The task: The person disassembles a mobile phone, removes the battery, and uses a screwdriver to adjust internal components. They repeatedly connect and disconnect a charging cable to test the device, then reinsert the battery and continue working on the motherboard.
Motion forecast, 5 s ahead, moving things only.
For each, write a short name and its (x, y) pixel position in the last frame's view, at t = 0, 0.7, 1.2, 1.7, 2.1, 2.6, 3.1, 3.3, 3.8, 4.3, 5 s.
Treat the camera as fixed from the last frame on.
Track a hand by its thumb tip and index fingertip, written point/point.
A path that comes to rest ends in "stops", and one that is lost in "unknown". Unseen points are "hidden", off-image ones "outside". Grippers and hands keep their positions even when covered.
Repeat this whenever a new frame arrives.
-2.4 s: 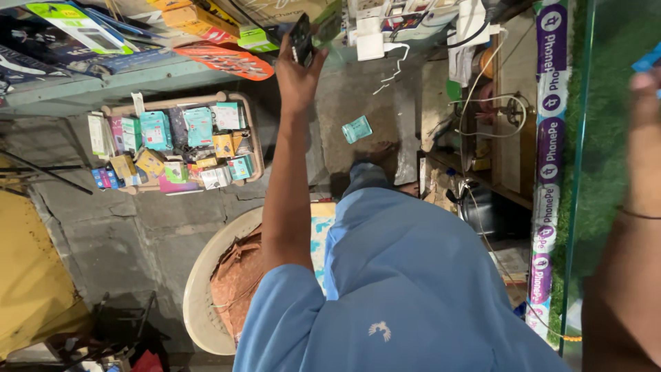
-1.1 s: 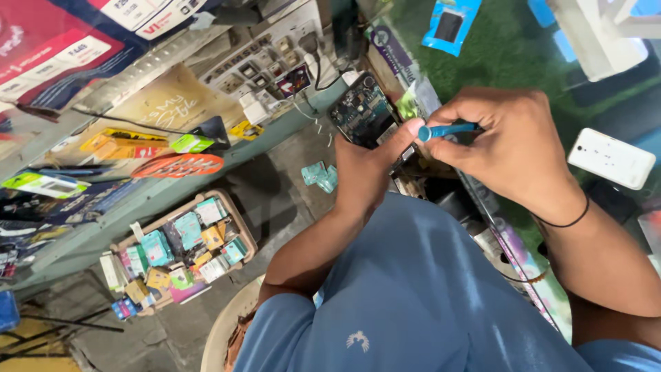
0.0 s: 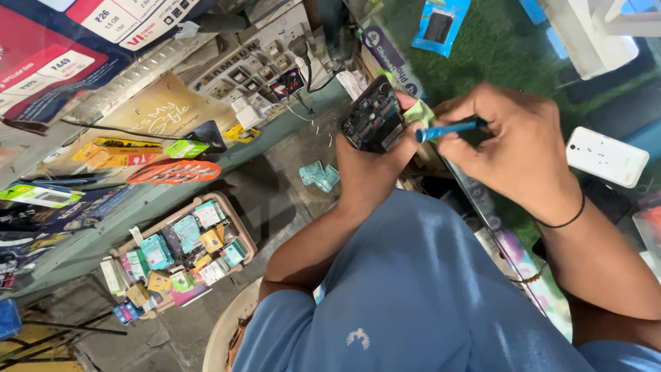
opened black smartphone: (373, 116) (382, 122) (367, 113) (365, 81) (404, 82) (389, 54) (371, 57) (374, 91) (422, 144) (452, 145) (457, 142)
blue precision screwdriver: (452, 129) (450, 137) (533, 97) (524, 90) (525, 93) (600, 86) (596, 159) (596, 196) (565, 222) hidden hidden
green Nokia battery pouch: (413, 106) (427, 117) (458, 66) (464, 74) (486, 80) (451, 66) (465, 59) stops
grey and white phone battery: hidden hidden (454, 68) (455, 77) (474, 85) (544, 92) (537, 144) (530, 172) (499, 193) (506, 350) (513, 365)
left hand: (417, 127)/(412, 109) (424, 137)/(420, 110) (427, 117)/(403, 102) (414, 82)/(404, 70) (443, 83)/(437, 74) (422, 54)/(416, 44) (402, 51)/(402, 53) (388, 72)/(399, 71) (473, 174)/(470, 148) (394, 110)/(499, 136) (399, 105)/(500, 137)
right hand: (439, 130)/(454, 120) (444, 125)/(446, 111) (479, 90)/(488, 82) (480, 110)/(488, 88) (492, 109)/(490, 116) (550, 95)/(557, 92) (527, 141)/(546, 139) (508, 167)/(534, 162) (477, 187)/(504, 183) (535, 368)/(552, 365) (522, 357)/(538, 366)

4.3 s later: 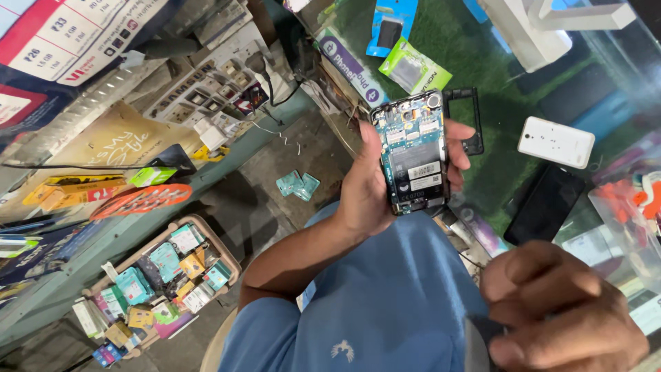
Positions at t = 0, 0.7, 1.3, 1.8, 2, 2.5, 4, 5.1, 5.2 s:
opened black smartphone: (413, 153) (417, 150) (419, 149) (416, 150) (417, 149) (420, 150) (407, 131) (425, 157) (427, 160)
blue precision screwdriver: hidden hidden hidden hidden hidden hidden (484, 242) (461, 256) (461, 257)
grey and white phone battery: (481, 346) (488, 360) (487, 361) (476, 362) (476, 362) (488, 364) (439, 188) (424, 185) (425, 187)
left hand: (354, 125)/(455, 140) (358, 120)/(456, 142) (360, 119)/(459, 141) (357, 120)/(459, 142) (356, 119)/(459, 143) (357, 121)/(460, 143) (351, 102)/(445, 116) (370, 144)/(464, 149) (369, 150)/(466, 150)
right hand: (508, 360)/(522, 355) (496, 351)/(510, 358) (485, 348)/(508, 367) (483, 349)/(503, 366) (473, 342)/(500, 365) (506, 359)/(513, 367) (459, 181)/(441, 162) (423, 215)/(426, 198) (427, 211)/(427, 197)

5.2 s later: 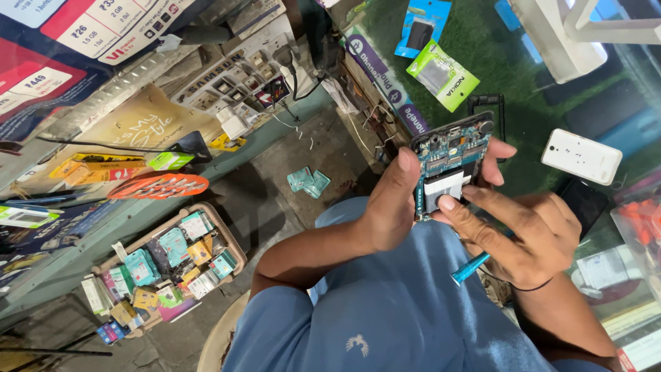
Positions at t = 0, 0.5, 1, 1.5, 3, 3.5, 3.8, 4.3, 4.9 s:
opened black smartphone: (450, 165) (453, 170) (456, 171) (456, 172) (463, 153) (461, 152) (447, 149) (335, 190) (326, 223)
blue precision screwdriver: (475, 263) (474, 268) (475, 268) (473, 269) (461, 254) (458, 251) (456, 247) (375, 145) (279, 124)
grey and white phone battery: (444, 192) (447, 198) (448, 198) (448, 199) (448, 181) (448, 179) (438, 175) (338, 206) hidden
white charging cable: (293, 127) (293, 127) (293, 127) (293, 127) (293, 127) (293, 127) (293, 127) (293, 127) (293, 149)
left hand: (396, 151)/(489, 159) (398, 162)/(487, 166) (398, 170)/(490, 170) (401, 171)/(486, 172) (472, 172)/(487, 163) (470, 175)/(483, 158) (456, 170)/(466, 154) (348, 199)/(348, 179) (312, 233)/(304, 200)
right hand: (443, 216)/(446, 202) (441, 222)/(449, 206) (442, 225)/(450, 209) (442, 221)/(449, 210) (450, 207)/(454, 195) (454, 204)/(454, 196) (447, 199)/(443, 192) (348, 140)/(340, 157) (245, 141)/(245, 126)

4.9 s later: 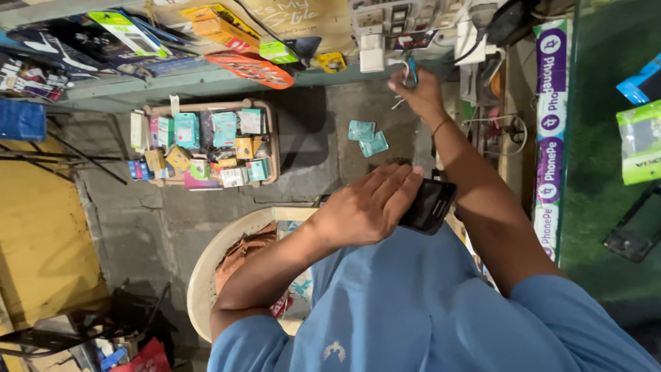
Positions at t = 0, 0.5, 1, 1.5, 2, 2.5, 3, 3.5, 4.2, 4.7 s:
opened black smartphone: (418, 202) (420, 209) (455, 214) (455, 209) (430, 141) (432, 128) (519, 182) (528, 202) (539, 212) (536, 215)
blue precision screwdriver: (411, 70) (461, 204) (515, 205) (496, 226) (506, 311) outside outside outside outside outside
white charging cable: (399, 101) (424, 127) (482, 122) (450, 156) (465, 207) (474, 232) (650, 232) (635, 233) (649, 226) (636, 222)
left hand: (396, 201)/(414, 169) (392, 213)/(436, 183) (446, 205)/(451, 199) (436, 199)/(466, 198) (398, 142)/(446, 127) (402, 131)/(454, 114) (512, 163)/(554, 151) (515, 171)/(557, 164) (528, 183)/(573, 171) (503, 200)/(574, 181)
right hand: (368, 69)/(375, 53) (429, 183)/(438, 190) (489, 197)/(473, 204) (470, 230)/(464, 204) (488, 307)/(483, 308) outside outside/(644, 345) (602, 274)/(596, 250) (611, 280)/(607, 251) (631, 286)/(640, 255)

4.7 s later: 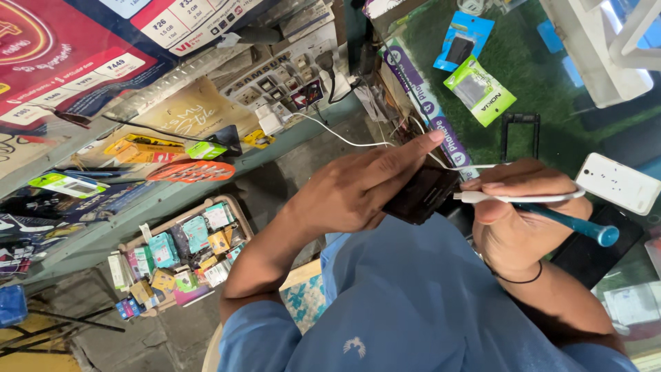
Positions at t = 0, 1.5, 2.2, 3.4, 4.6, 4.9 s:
opened black smartphone: (417, 193) (412, 185) (402, 174) (410, 153) (401, 142) (403, 145)
blue precision screwdriver: (563, 219) (540, 247) (513, 219) (483, 176) (431, 173) (426, 175)
white charging cable: (475, 166) (482, 172) (513, 189) (485, 161) (470, 85) (473, 85)
left hand: (394, 193)/(420, 157) (386, 179)/(404, 160) (390, 167)/(399, 137) (389, 153)/(393, 127) (402, 164)/(405, 157) (407, 168)/(413, 146)
right hand: (490, 214)/(498, 188) (452, 209)/(475, 194) (435, 184)/(456, 173) (467, 177)/(444, 158) (392, 173)/(433, 121) (386, 179)/(435, 124)

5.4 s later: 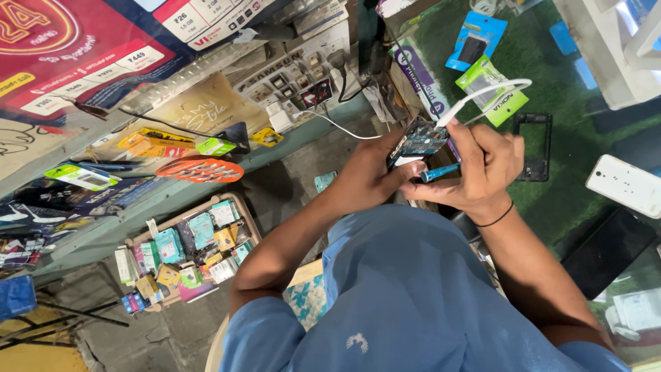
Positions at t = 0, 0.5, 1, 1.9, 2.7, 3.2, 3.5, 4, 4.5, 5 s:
opened black smartphone: (417, 144) (421, 146) (425, 150) (443, 153) (448, 170) (461, 162) stops
blue precision screwdriver: (441, 172) (445, 170) (449, 167) (460, 181) (480, 212) (510, 245) (468, 248) (465, 243) (465, 240) (461, 245)
grey and white phone battery: (408, 161) (411, 162) (417, 163) (431, 163) hidden hidden hidden hidden hidden hidden
white charging cable: (493, 87) (496, 89) (500, 93) (497, 117) (523, 151) stops
left hand: (418, 169)/(421, 139) (424, 167)/(416, 147) (423, 177)/(415, 156) (417, 176)/(422, 147) (421, 177)/(432, 157) (424, 178)/(437, 152) (423, 174)/(438, 144) (426, 173)/(436, 147) stops
right hand: (396, 181)/(453, 125) (400, 177)/(461, 127) (405, 174)/(468, 126) (410, 187)/(477, 137) (507, 191)/(466, 171) (511, 223)/(479, 221) (453, 228)/(478, 228) (451, 217)/(477, 227) (447, 214)/(472, 222) (445, 217)/(468, 225)

